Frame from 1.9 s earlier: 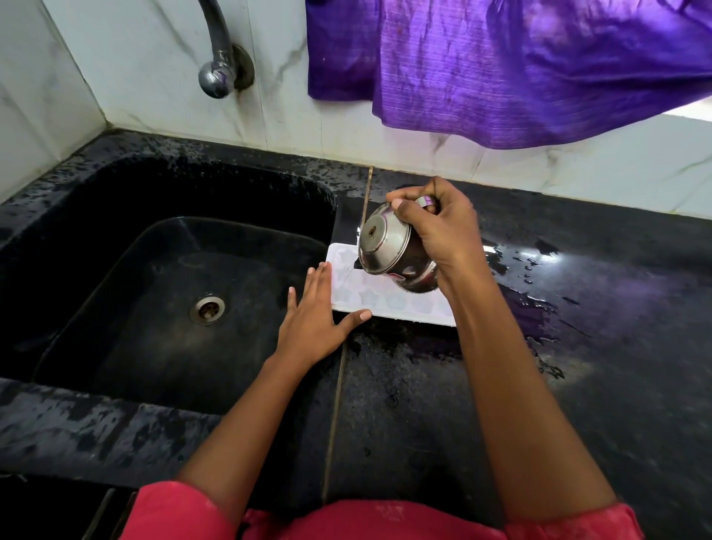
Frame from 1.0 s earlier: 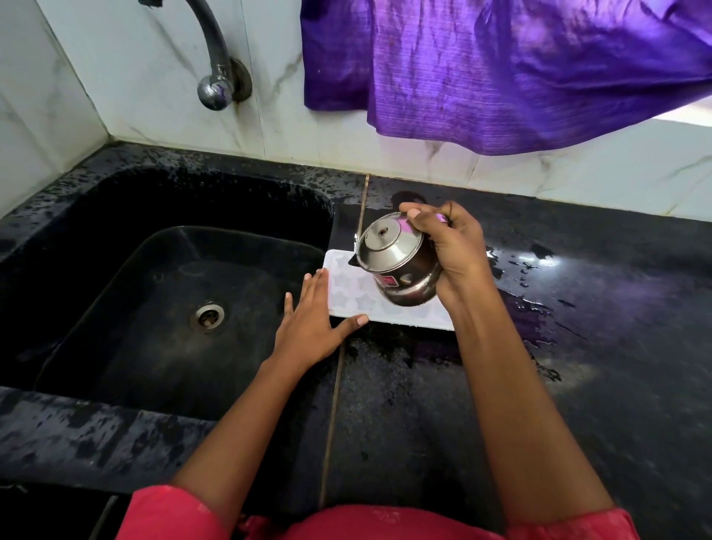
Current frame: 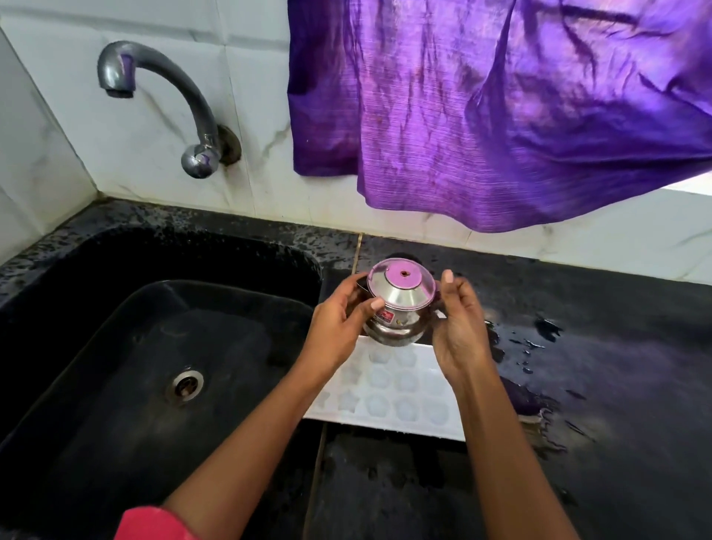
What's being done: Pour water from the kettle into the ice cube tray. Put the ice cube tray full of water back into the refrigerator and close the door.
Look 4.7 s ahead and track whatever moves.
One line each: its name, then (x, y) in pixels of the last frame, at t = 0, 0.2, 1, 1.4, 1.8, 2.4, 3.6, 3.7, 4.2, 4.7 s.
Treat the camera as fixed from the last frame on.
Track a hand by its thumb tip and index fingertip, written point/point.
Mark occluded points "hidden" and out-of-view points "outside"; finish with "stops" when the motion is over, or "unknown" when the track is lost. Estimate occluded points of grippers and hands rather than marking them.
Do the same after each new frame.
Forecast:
small steel kettle: (399, 302) (398, 290) (397, 287) (397, 289) (397, 289) (397, 289) (397, 289) (397, 289) (397, 289) hidden
white ice cube tray: (387, 384) (387, 384) (387, 384) (387, 384) (392, 379) (388, 376) (256, 445) (228, 462) outside outside
left hand: (381, 299)/(378, 272) (383, 289)/(379, 261) (381, 288)/(379, 263) (389, 310)/(358, 274) (375, 424)/(324, 322) (345, 416)/(309, 341) outside/(75, 469) outside/(20, 502) outside unknown
right hand: (442, 271)/(437, 286) (438, 265)/(426, 276) (428, 267)/(422, 270) (439, 291)/(451, 276) (421, 428)/(486, 346) (422, 443)/(475, 360) outside/(347, 395) outside/(319, 407) outside/(125, 509) outside

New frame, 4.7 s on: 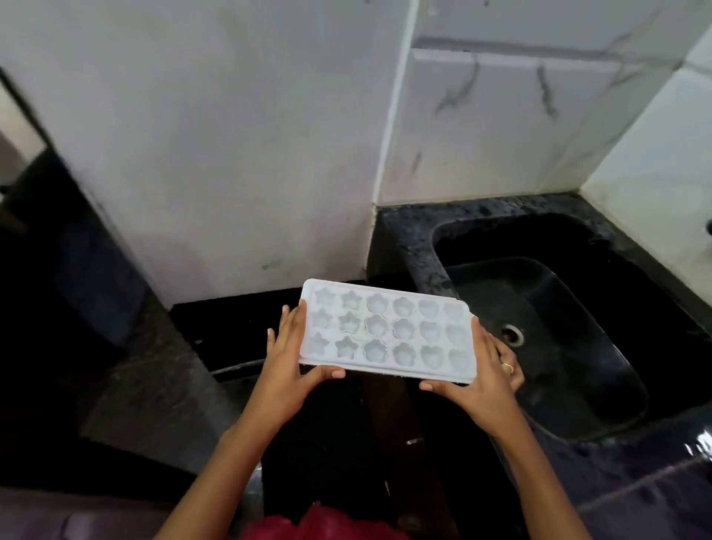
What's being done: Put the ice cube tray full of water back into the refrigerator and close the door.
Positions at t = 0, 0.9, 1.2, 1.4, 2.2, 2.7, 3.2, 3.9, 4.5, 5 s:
white ice cube tray: (387, 331) (281, 430) (199, 526) outside hidden hidden hidden hidden hidden hidden
left hand: (348, 371)/(304, 294) outside/(139, 498) outside outside unknown
right hand: (419, 386)/(465, 310) (350, 468)/(340, 334) outside/(269, 375) outside/(207, 419) outside unknown

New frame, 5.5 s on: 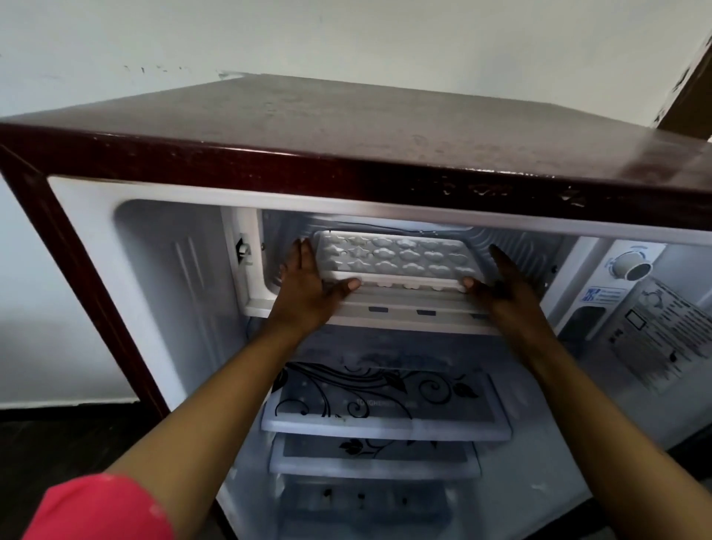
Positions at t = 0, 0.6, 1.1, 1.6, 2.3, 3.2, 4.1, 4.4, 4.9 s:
maroon refrigerator door: (679, 507) (679, 507) (679, 507) (679, 507) outside hidden outside outside outside
left hand: (357, 276)/(304, 233) (374, 398)/(344, 304) unknown
right hand: (463, 275)/(483, 241) (445, 422)/(468, 334) unknown

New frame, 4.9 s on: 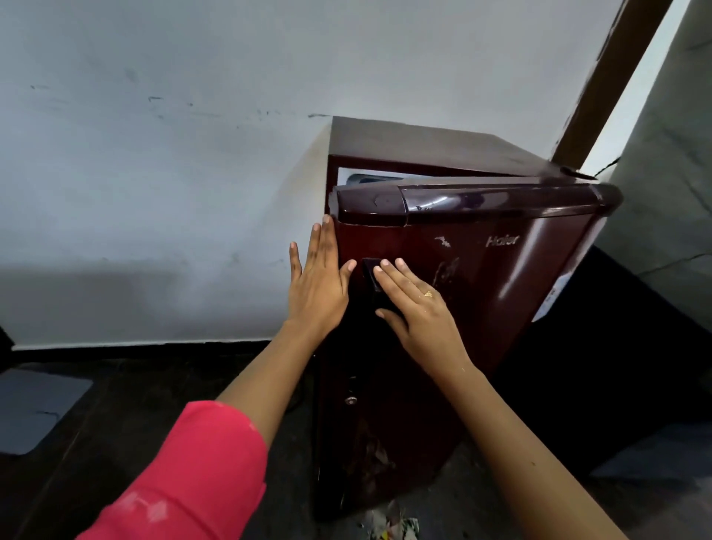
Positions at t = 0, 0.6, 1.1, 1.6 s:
maroon refrigerator door: (445, 328) (447, 300) (438, 288) (431, 291)
left hand: (349, 257)/(323, 217) (331, 224)/(315, 197) (330, 216)/(316, 190) (333, 222)/(314, 198)
right hand: (380, 310)/(379, 269) (358, 263)/(352, 234) (354, 254)/(349, 224) (352, 259)/(351, 224)

